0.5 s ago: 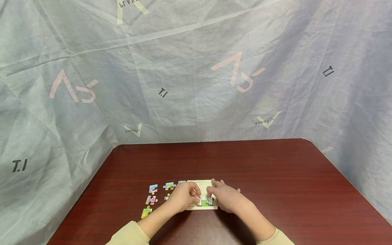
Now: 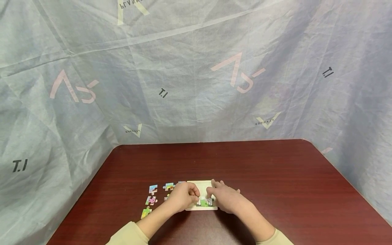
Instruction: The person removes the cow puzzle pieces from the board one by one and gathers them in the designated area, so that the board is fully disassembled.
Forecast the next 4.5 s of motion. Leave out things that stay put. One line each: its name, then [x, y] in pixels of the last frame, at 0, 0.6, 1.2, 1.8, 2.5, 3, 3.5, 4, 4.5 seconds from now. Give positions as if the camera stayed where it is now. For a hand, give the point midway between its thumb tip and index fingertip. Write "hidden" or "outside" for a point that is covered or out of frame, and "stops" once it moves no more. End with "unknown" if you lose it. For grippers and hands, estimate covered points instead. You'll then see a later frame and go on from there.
green and white puzzle edge piece: [202, 202] [193, 202] [181, 203] [173, 205] [168, 213] stops
left hand: [201, 199] [192, 198] [181, 201] [172, 202] [166, 209] [166, 211] [166, 210] [169, 209] [179, 209]

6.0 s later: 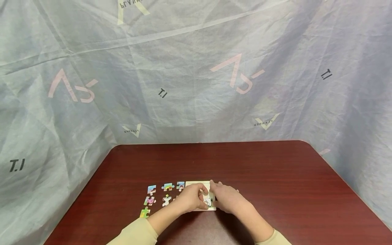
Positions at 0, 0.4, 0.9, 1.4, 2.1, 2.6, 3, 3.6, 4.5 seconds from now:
cow puzzle corner piece: [208, 202] [208, 201] [208, 202] [209, 202] [208, 201] [203, 201] [194, 200] [187, 202] [179, 208]
left hand: [209, 203] [210, 203] [210, 201] [210, 199] [208, 198] [203, 197] [195, 196] [187, 198] [181, 204]

